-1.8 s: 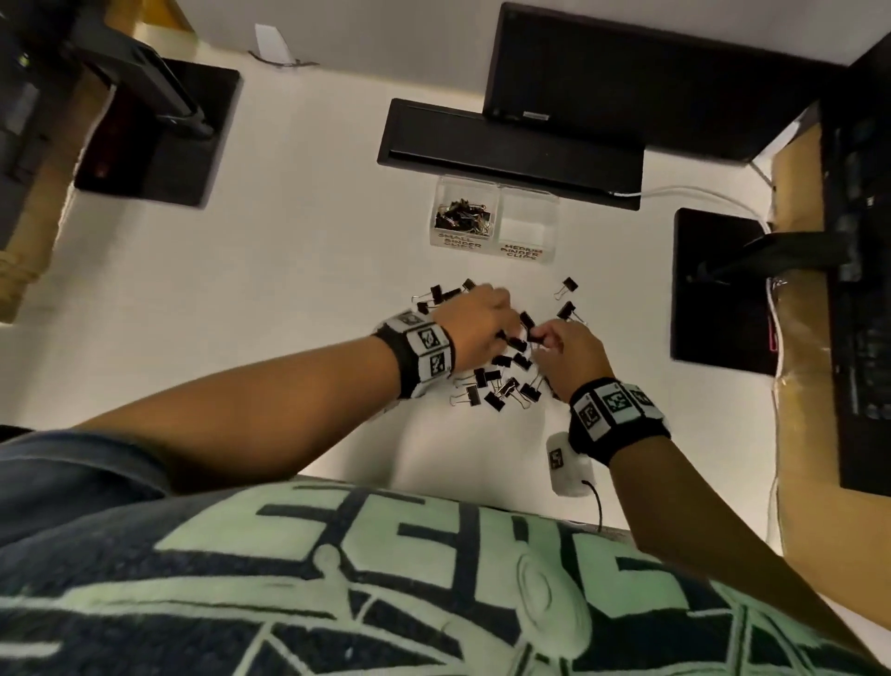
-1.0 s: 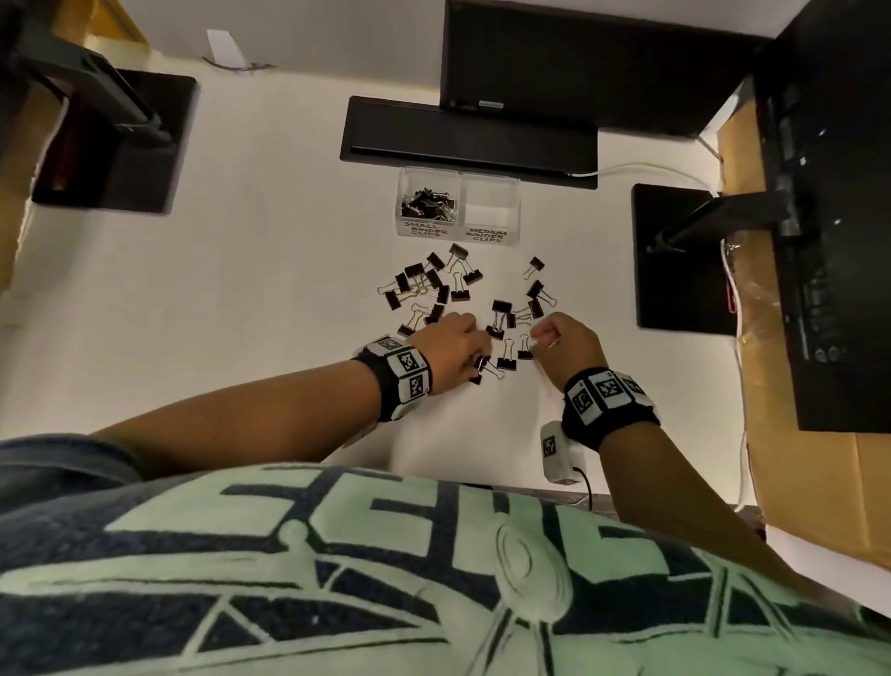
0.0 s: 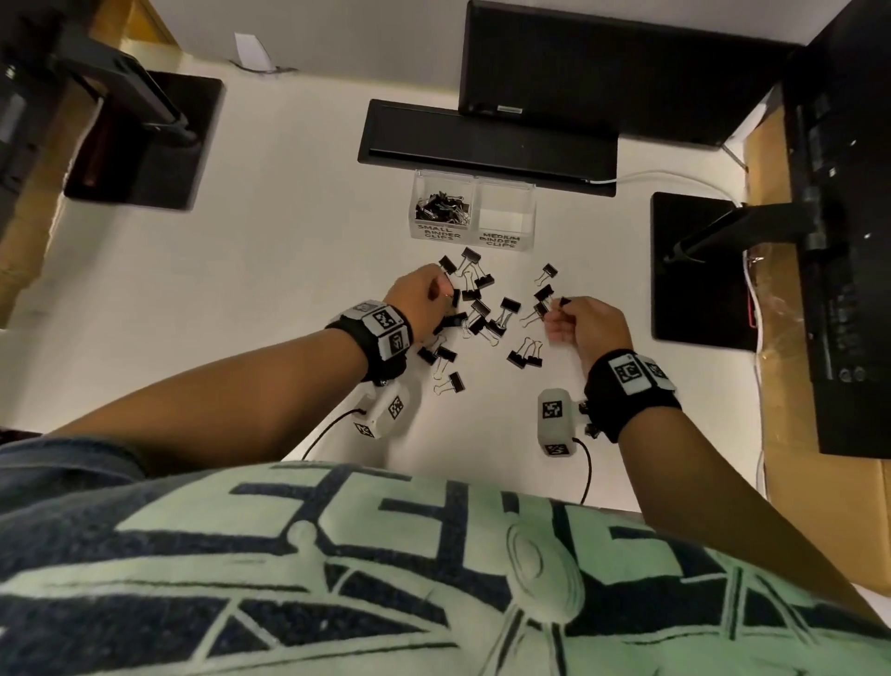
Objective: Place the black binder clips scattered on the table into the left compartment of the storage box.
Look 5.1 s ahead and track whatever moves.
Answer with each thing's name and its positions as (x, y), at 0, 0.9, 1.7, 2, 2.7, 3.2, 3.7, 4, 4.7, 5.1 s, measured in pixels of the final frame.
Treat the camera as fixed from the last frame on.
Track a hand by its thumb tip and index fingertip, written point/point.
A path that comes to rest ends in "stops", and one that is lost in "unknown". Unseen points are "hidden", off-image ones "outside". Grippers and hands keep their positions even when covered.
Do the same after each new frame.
small black binder clip: (533, 361) (539, 357) (482, 200) (475, 194) hidden hidden hidden hidden hidden hidden
left hand: (443, 291)/(450, 294) (475, 339)/(487, 334) (425, 336)/(431, 319) (436, 314)/(442, 303) (486, 291)/(489, 287) (437, 204)/(441, 192) (417, 325)/(422, 312) (419, 336)/(420, 316) (441, 353)/(451, 345) (409, 322)/(423, 306)
right hand: (567, 309)/(552, 308) (526, 363)/(531, 351) (464, 196)/(458, 199) (469, 195)/(455, 188) (547, 294)/(547, 268) (525, 303)/(519, 291) (455, 325)/(453, 310) (463, 323)/(475, 314) (536, 322)/(525, 321) (506, 316)/(489, 320)

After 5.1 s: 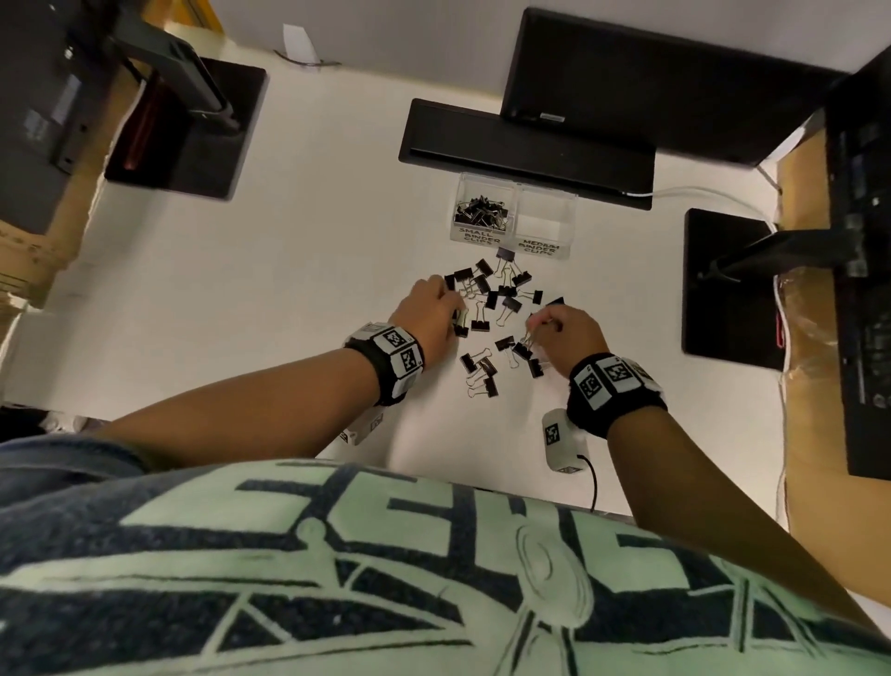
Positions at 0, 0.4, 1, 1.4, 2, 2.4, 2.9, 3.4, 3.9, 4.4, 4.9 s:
small black binder clip: (554, 323) (511, 303) (503, 200) hidden hidden hidden hidden hidden hidden hidden hidden
small black binder clip: hidden hidden hidden hidden hidden hidden hidden hidden (531, 295) (518, 202) hidden
black binder clip: hidden hidden hidden hidden (443, 306) (445, 284) (448, 294) (442, 299) (441, 298) (439, 301) (517, 224)
left hand: (447, 324)/(461, 309) (443, 321)/(456, 308) (413, 309)/(425, 293) (428, 310)/(433, 299) (442, 313)/(441, 294) (439, 291)/(446, 273) (445, 297)/(448, 286) (445, 302)/(450, 289) (446, 303)/(451, 303) (439, 306)/(451, 307) (524, 227)/(530, 222)
right hand: (544, 324)/(527, 326) (504, 312)/(497, 304) (503, 202)/(485, 190) (521, 218)/(504, 204) (456, 327)/(460, 312) (493, 312)/(491, 295) (524, 308)/(517, 292) (499, 318)/(511, 308) (526, 296)/(524, 293) (524, 194)/(504, 191) (503, 337)/(495, 309)

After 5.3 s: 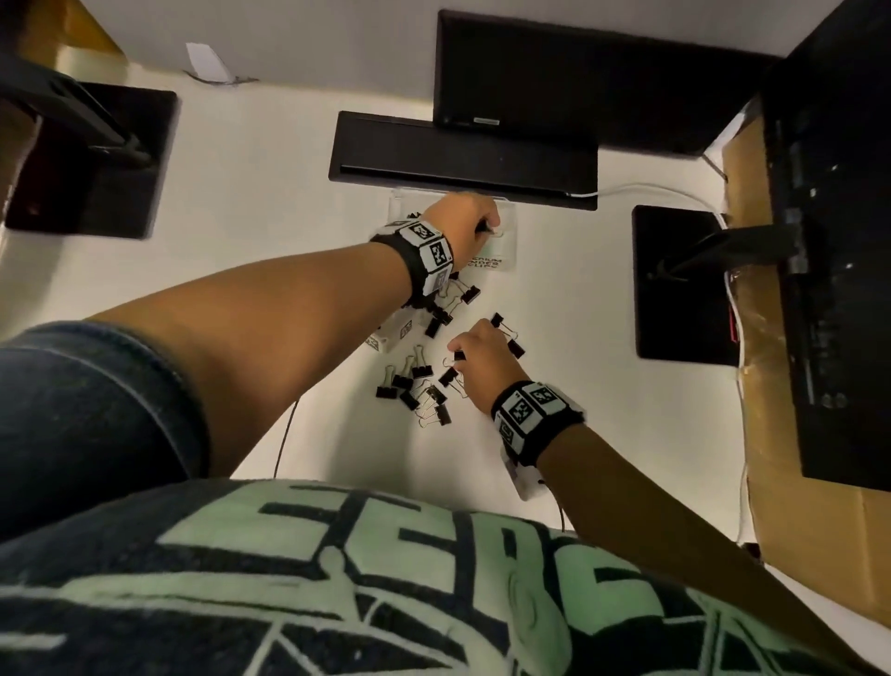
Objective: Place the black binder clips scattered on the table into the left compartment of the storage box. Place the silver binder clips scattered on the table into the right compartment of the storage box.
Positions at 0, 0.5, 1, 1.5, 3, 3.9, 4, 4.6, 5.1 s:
black binder clip: (459, 354) (480, 286) (500, 220) (481, 235) (481, 235) (481, 235) (481, 235) hidden hidden
black binder clip: hidden (447, 378) (447, 378) (445, 379) (441, 381) (477, 310) (489, 263) hidden hidden
black binder clip: hidden hidden hidden (406, 368) (406, 368) (413, 364) (414, 361) (439, 315) (495, 236)
left hand: (483, 228)/(494, 219) (416, 304)/(423, 301) (399, 393)/(401, 355) (386, 375)/(390, 366) (397, 369)/(414, 340) (393, 359)/(404, 342) (393, 357)/(407, 340) (438, 318)/(434, 303) (487, 234)/(489, 220)
right hand: (469, 367)/(452, 346) (485, 286)/(481, 275) (495, 218)/(488, 207) (454, 383)/(432, 368) (434, 386)/(438, 375) (464, 314)/(472, 300) (477, 265)/(488, 249) (491, 334)/(494, 303) (489, 341)/(487, 316)

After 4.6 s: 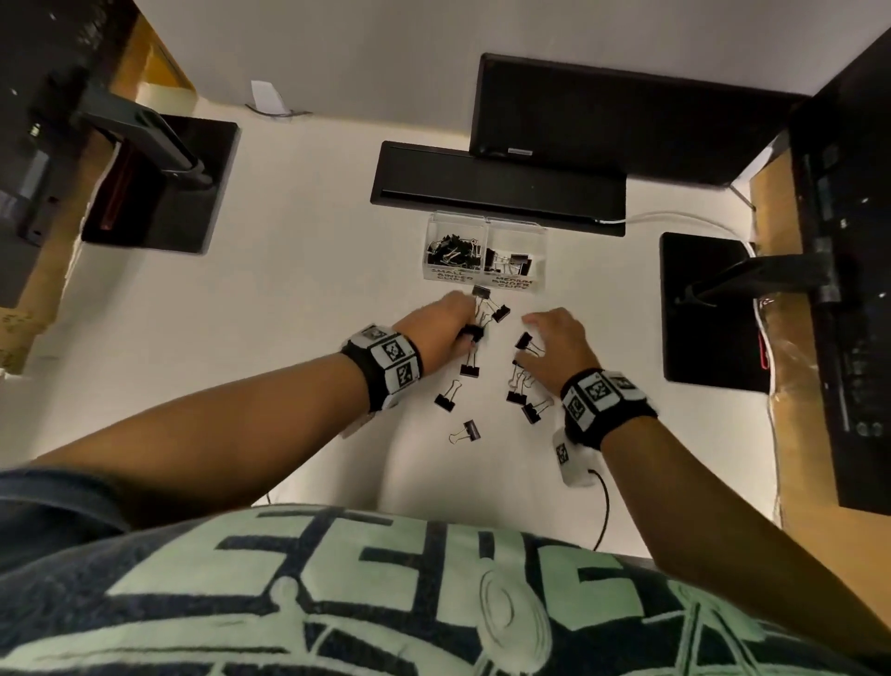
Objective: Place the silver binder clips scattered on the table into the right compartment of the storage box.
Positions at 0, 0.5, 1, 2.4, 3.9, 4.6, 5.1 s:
silver-grey binder clip: (469, 431) (469, 431) (469, 431) (469, 431) (469, 431) (476, 430) (547, 296)
black binder clip: (473, 332) (528, 258) hidden hidden hidden hidden hidden
black binder clip: (530, 413) (530, 413) (530, 413) (535, 422) (523, 236) hidden hidden
black binder clip: (444, 401) (444, 401) (444, 401) hidden hidden (514, 262) (507, 258)
left hand: (472, 334)/(468, 320) (520, 256)/(522, 243) (469, 339)/(486, 321) (506, 402)/(518, 388) (448, 396)/(449, 379) (516, 269)/(520, 256) (500, 252)/(513, 243)
right hand: (520, 352)/(524, 322) (519, 359)/(516, 335) (516, 353)/(512, 349) (521, 425)/(527, 409) (511, 237)/(510, 229) (477, 434)/(465, 418) (540, 301)/(540, 290)

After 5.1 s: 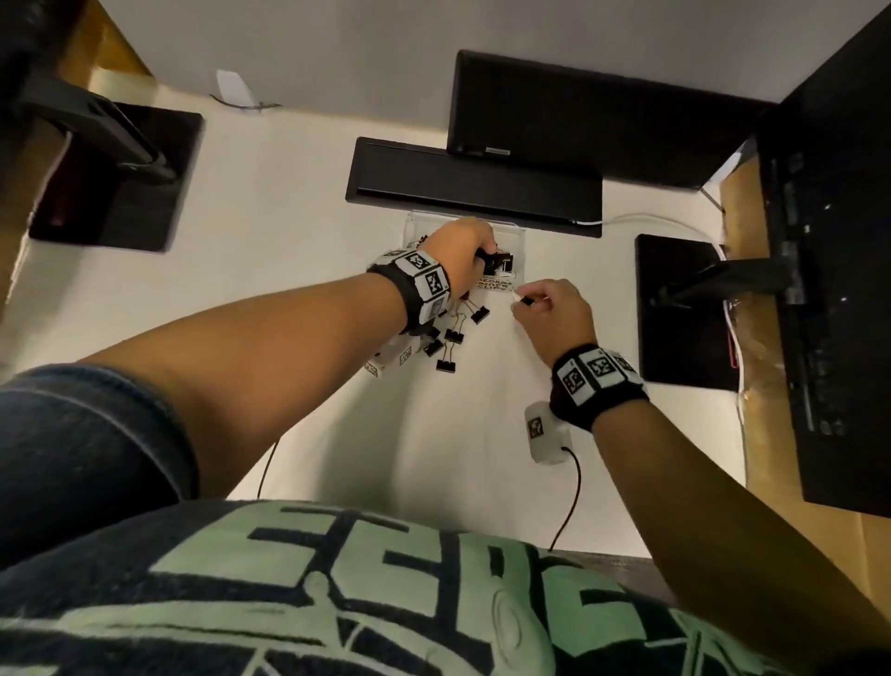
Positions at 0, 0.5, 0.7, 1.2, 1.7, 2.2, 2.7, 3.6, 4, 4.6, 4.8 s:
silver-grey binder clip: (526, 298) (494, 273) hidden hidden hidden hidden hidden hidden hidden hidden hidden
silver-grey binder clip: (460, 295) (460, 295) (460, 295) (460, 295) (460, 295) (460, 295) (460, 295) (462, 295) (468, 325) (478, 332) (489, 313)
black binder clip: (454, 336) (454, 336) (454, 336) (454, 336) (460, 344) (493, 250) hidden hidden hidden hidden hidden
black binder clip: (409, 330) (409, 330) (409, 330) (404, 335) (414, 334) (413, 326) (471, 234) hidden hidden hidden hidden
left hand: (478, 254)/(491, 245) (403, 321)/(414, 308) (400, 332)/(413, 309) (404, 342)/(409, 331) (401, 341)/(425, 316) (415, 328)/(423, 322) (474, 238)/(479, 225) (422, 324)/(442, 300) (419, 330)/(418, 321) (433, 348)/(435, 338) (429, 344)/(427, 335)
right hand: (519, 303)/(519, 292) (489, 270)/(482, 268) (481, 318)/(473, 309) (466, 331)/(456, 307) (464, 350)/(461, 337) (493, 256)/(499, 242) (431, 380)/(427, 368) (481, 315)/(464, 289) (465, 334)/(468, 321) (469, 335)/(469, 325) (472, 317)/(474, 310)

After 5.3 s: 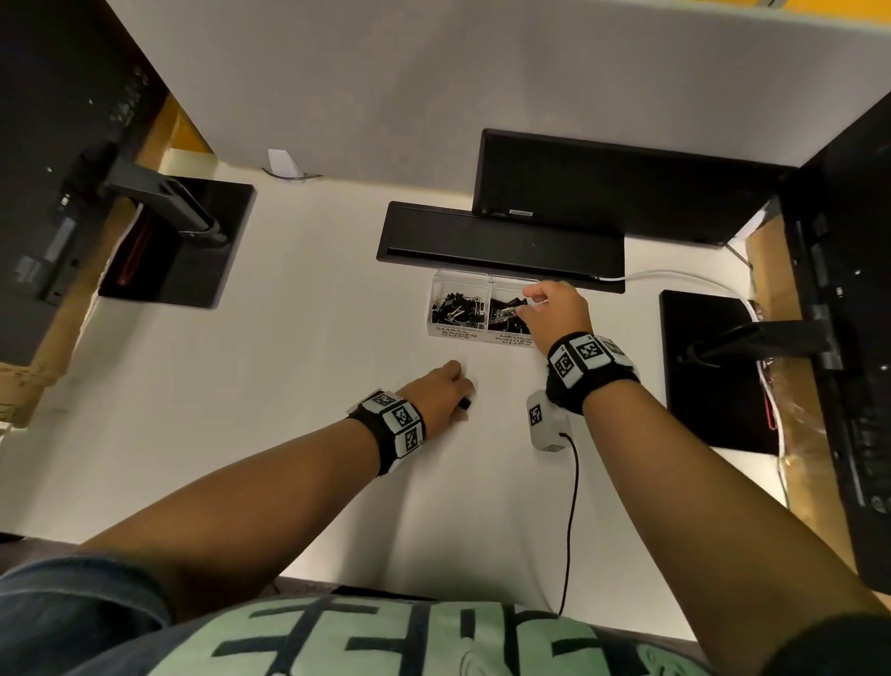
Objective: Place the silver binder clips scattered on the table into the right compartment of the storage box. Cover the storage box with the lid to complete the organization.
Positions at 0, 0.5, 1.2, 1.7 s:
black binder clip: (464, 403) (481, 364) hidden hidden
left hand: (462, 407)/(467, 393) (480, 366)/(486, 366) (459, 263)/(456, 256) (407, 239)/(430, 248)
right hand: (523, 303)/(527, 290) (542, 319)/(541, 302) (545, 294)/(549, 288) (562, 265)/(536, 273)

